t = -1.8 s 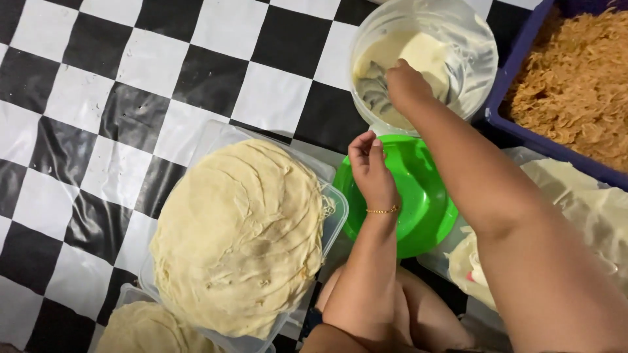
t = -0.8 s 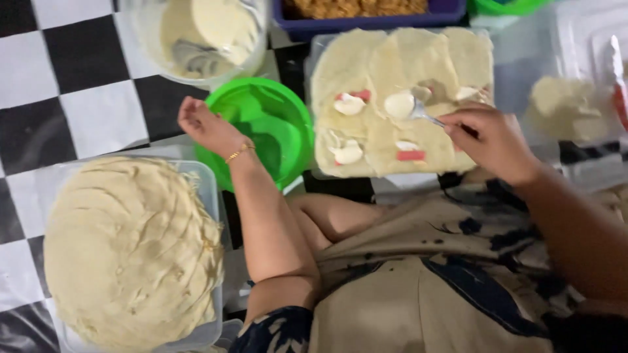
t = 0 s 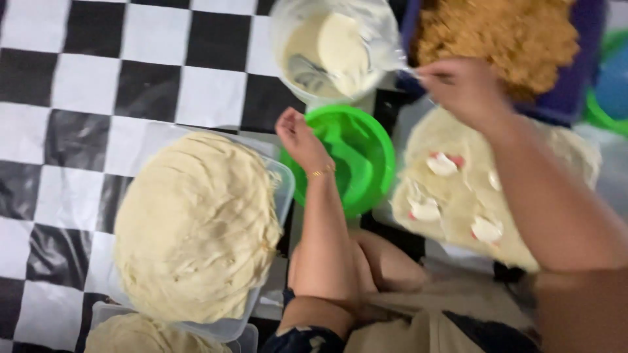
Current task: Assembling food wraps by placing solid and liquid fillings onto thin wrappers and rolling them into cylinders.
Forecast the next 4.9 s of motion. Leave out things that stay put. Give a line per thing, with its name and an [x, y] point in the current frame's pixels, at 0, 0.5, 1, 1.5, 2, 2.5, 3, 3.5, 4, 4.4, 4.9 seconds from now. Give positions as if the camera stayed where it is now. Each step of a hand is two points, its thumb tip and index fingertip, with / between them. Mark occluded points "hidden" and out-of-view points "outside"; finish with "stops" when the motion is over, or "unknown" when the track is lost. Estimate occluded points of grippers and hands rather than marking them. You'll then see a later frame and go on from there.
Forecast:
clear plastic spoon: [394, 62] [295, 41] [313, 80] [320, 77] [561, 201] [611, 247] [526, 162] [402, 70] [311, 82] [311, 78] [373, 93]
left hand: [298, 117]/[295, 112] [297, 114]/[293, 107] [296, 111]/[289, 108] [299, 113]/[292, 109] [298, 120]/[296, 111] [297, 120]/[294, 112] [291, 115]/[286, 111] [287, 111]/[279, 109] stops
right hand: [429, 86]/[425, 80] [315, 45]/[317, 45] [328, 82]/[326, 84] [359, 93]/[354, 88] [604, 243]/[590, 225] outside [533, 210]/[533, 196] [442, 91]/[435, 83] [337, 77]/[335, 81] [337, 76]/[340, 80] [413, 112]/[406, 104]

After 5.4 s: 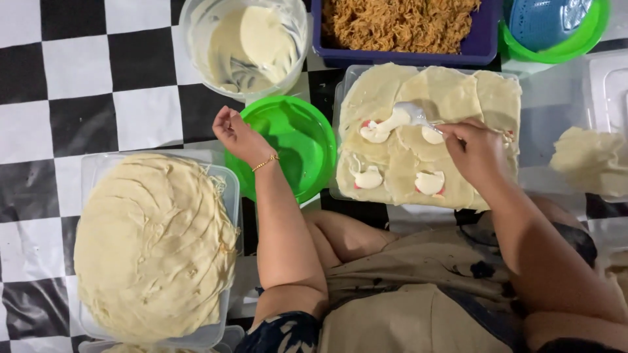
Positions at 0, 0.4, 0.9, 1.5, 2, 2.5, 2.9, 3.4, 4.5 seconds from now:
clear plastic spoon: [414, 116] [443, 103] [539, 118] [394, 133] [382, 126] [540, 110] [529, 136] [444, 63] [282, 68]
thin wrapper with filling: [439, 108] [439, 108] [439, 108] [439, 108] [439, 108] [439, 108] [439, 108] [439, 108] [424, 118]
left hand: [234, 113]/[227, 110] [233, 113]/[230, 109] [243, 111]/[238, 106] [245, 110]/[238, 106] [246, 105]/[238, 103] [254, 111]/[251, 104] [257, 112]/[254, 106] [251, 114]/[247, 110] [403, 160]/[401, 156]
right hand: [445, 138]/[437, 129] [479, 129]/[471, 118] [565, 161]/[558, 146] [423, 150]/[415, 143] [414, 140]/[406, 137] [557, 153]/[555, 139] [554, 169]/[549, 156] [477, 102]/[473, 90] [435, 155]/[442, 156]

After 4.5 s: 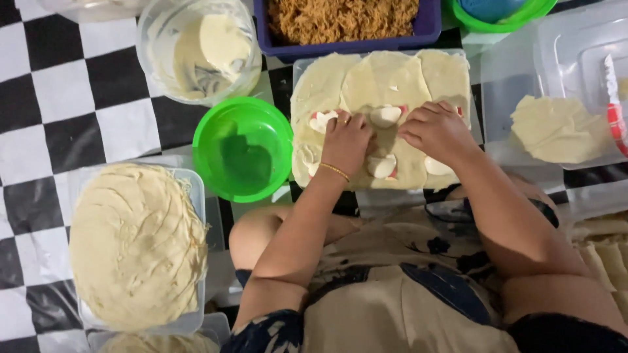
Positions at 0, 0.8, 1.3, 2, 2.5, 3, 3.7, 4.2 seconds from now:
left hand: [370, 140]/[367, 137] [374, 114]/[369, 109] [352, 109]/[349, 108] [359, 116]/[360, 112] [375, 120]/[380, 115] [388, 116]/[388, 103] [387, 128]/[385, 106] [380, 117]/[382, 100]
right hand: [400, 132]/[408, 132] [404, 115]/[408, 114] [390, 119]/[382, 112] [429, 110]/[431, 112] [427, 104]/[426, 106] [409, 107]/[406, 108] [408, 114]/[400, 94] [398, 116]/[396, 99]

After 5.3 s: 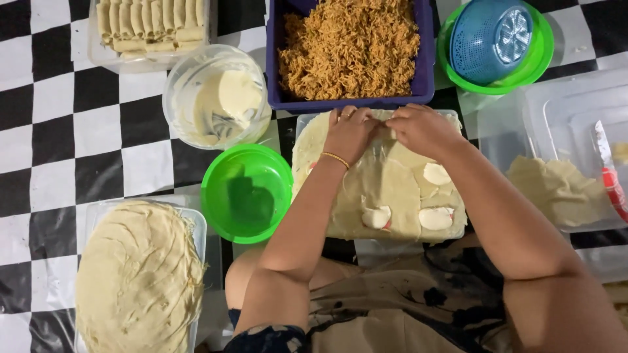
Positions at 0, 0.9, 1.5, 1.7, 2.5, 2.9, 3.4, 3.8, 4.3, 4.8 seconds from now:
thin wrapper with filling: [382, 118] [392, 102] [404, 206] [405, 232] [554, 277] outside outside hidden hidden hidden
thin wrapper with filling: [376, 201] [376, 201] [376, 201] [376, 201] [376, 201] [376, 201] [376, 201] [376, 201] [364, 196] [364, 196]
left hand: [372, 133]/[375, 125] [384, 116]/[383, 94] [353, 176]/[408, 168] [341, 204]/[408, 198] [520, 310]/[528, 260] [387, 223]/[391, 212] [337, 221]/[340, 212] [347, 230]/[346, 213] [356, 218]/[347, 216] [358, 208]/[349, 207]
right hand: [394, 134]/[391, 126] [397, 111]/[392, 89] [423, 280]/[414, 192] [411, 309]/[408, 218] [563, 288]/[560, 256] outside outside outside [378, 225]/[382, 219] [389, 218]/[392, 214]

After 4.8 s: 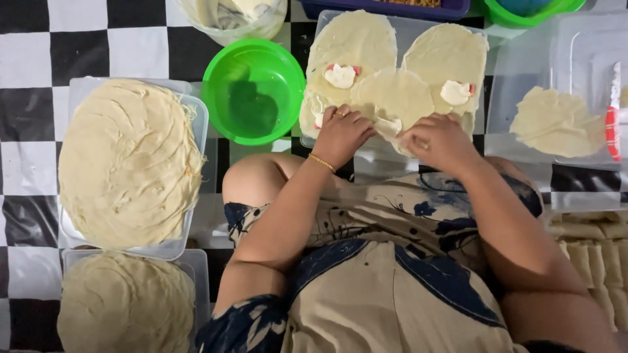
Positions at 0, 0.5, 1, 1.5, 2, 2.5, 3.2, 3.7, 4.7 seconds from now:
thin wrapper with filling: [390, 110] [392, 111] [393, 111] [403, 111] [403, 112] [396, 110] [385, 120] [396, 114] [396, 105]
left hand: [376, 129]/[367, 127] [376, 120]/[370, 116] [359, 135]/[354, 134] [387, 136]/[391, 132] [390, 153]/[392, 134] [382, 141]/[381, 127] [385, 149]/[383, 128] [388, 150]/[386, 124] [385, 126]/[379, 111]
right hand: [406, 143]/[408, 140] [386, 141]/[382, 126] [383, 143]/[379, 132] [439, 122]/[444, 123] [429, 117]/[432, 113] [408, 115]/[405, 116] [372, 89]/[378, 92] [410, 117]/[413, 106] [406, 132]/[407, 114]

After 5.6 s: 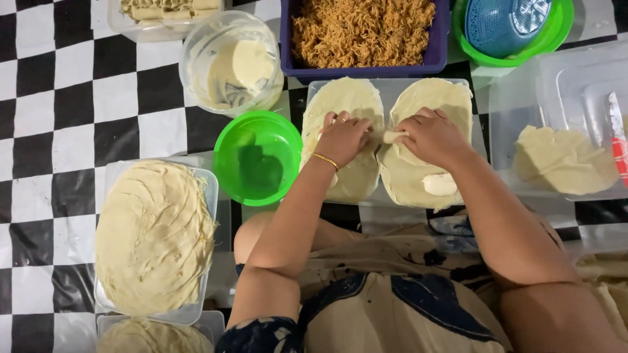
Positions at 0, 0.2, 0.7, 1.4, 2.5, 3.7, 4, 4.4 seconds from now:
thin wrapper with filling: [389, 136] [388, 124] [392, 111] [398, 199] outside hidden hidden hidden
thin wrapper with filling: [343, 106] [343, 106] [343, 106] [343, 106] [343, 106] [348, 123] stops
left hand: [370, 140]/[366, 130] [367, 118]/[365, 118] [380, 127]/[382, 103] [335, 182]/[400, 163] [461, 236]/[458, 236] [321, 160]/[315, 155] [325, 158]/[320, 152] [323, 152]/[319, 149]
right hand: [403, 141]/[404, 132] [400, 121]/[404, 121] [398, 114]/[396, 96] [398, 274]/[413, 193] outside [350, 167]/[352, 164] [352, 165]/[357, 163] [351, 156]/[354, 153]

